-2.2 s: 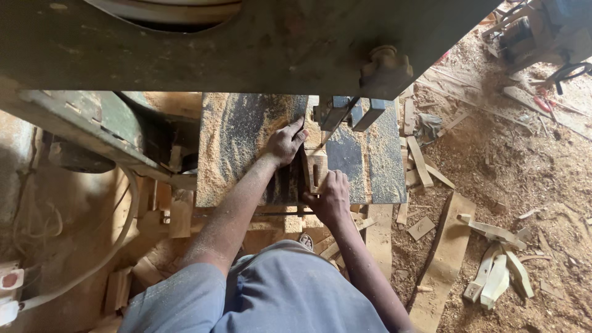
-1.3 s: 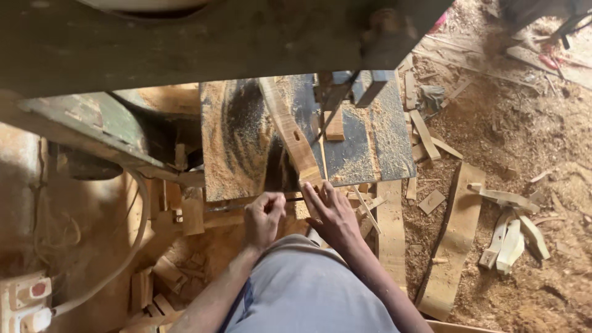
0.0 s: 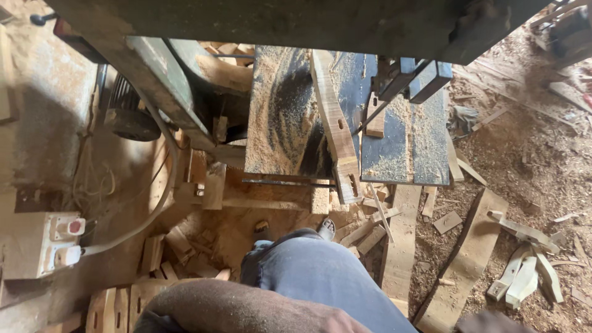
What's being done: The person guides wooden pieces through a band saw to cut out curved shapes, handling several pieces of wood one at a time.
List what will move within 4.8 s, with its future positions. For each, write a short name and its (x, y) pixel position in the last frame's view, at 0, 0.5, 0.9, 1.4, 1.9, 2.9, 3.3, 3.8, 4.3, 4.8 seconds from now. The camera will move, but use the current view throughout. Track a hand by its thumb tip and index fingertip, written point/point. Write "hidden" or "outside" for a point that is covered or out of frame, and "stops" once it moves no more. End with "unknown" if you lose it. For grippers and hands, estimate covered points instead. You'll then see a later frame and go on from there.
curved wooden furniture leg: (336, 126) (336, 126) (336, 126) (336, 126) (336, 126) (349, 218) (383, 238) (407, 163) (420, 214) (414, 228)
right hand: (423, 273)/(410, 261) (421, 294)/(408, 282) (464, 271)/(445, 252) (538, 303)/(507, 264) (497, 278)/(467, 241) (402, 276)/(377, 278) (420, 318)/(422, 302) (450, 216)/(448, 203) (484, 288)/(458, 284) (473, 301)/(452, 288)

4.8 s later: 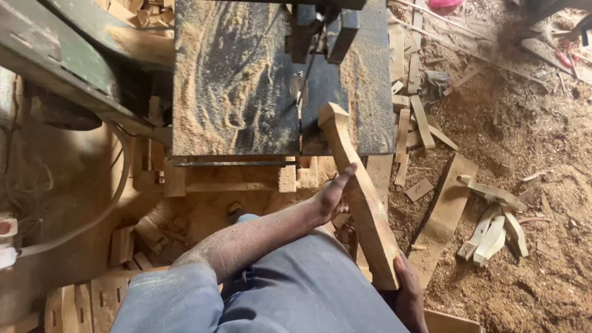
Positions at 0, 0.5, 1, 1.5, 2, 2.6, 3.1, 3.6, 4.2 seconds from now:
curved wooden furniture leg: (361, 192) (348, 194) (344, 195) (338, 192) (340, 179) (336, 172) (336, 170) (339, 165) (339, 159)
left hand: (353, 167)/(354, 179) (352, 181)/(358, 188) (341, 165)/(344, 178) (343, 165)/(347, 175) (343, 151)/(342, 165) (342, 144)/(343, 156) (341, 140)/(342, 155) (343, 138)/(343, 153) (342, 129)/(342, 145)
right hand: (399, 260)/(385, 249) (383, 268)/(360, 263) (381, 267)/(368, 252) (380, 262)/(375, 243) (365, 250)/(376, 226) (365, 238)/(372, 213) (370, 235)/(380, 211) (378, 228)/(383, 207) (375, 219)/(381, 198)

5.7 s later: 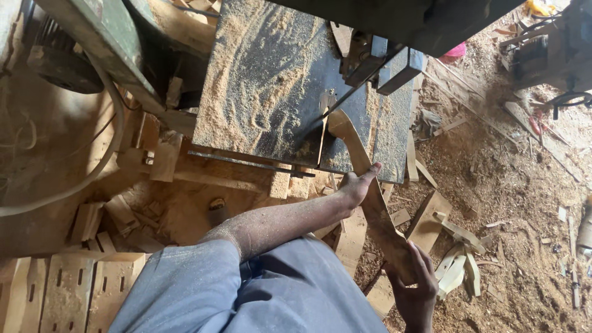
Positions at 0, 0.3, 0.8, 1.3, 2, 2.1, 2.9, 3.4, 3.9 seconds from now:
curved wooden furniture leg: (372, 196) (373, 194) (374, 187) (374, 182) (372, 203) (373, 204) (376, 198) (378, 197) (380, 191)
left hand: (379, 164)/(362, 176) (378, 160)/(369, 171) (379, 154)/(373, 167) (383, 144)/(373, 158) (375, 172)/(374, 182) (379, 171)/(376, 179) (381, 164)/(375, 175) (383, 160)/(377, 170) (387, 153)/(379, 170)
right hand: (388, 266)/(410, 242) (392, 262)/(412, 237) (393, 253)/(413, 228) (389, 242)/(408, 221) (387, 273)/(413, 261) (386, 272)/(412, 259) (391, 264)/(416, 250) (396, 261)/(421, 246) (394, 254)/(420, 241)

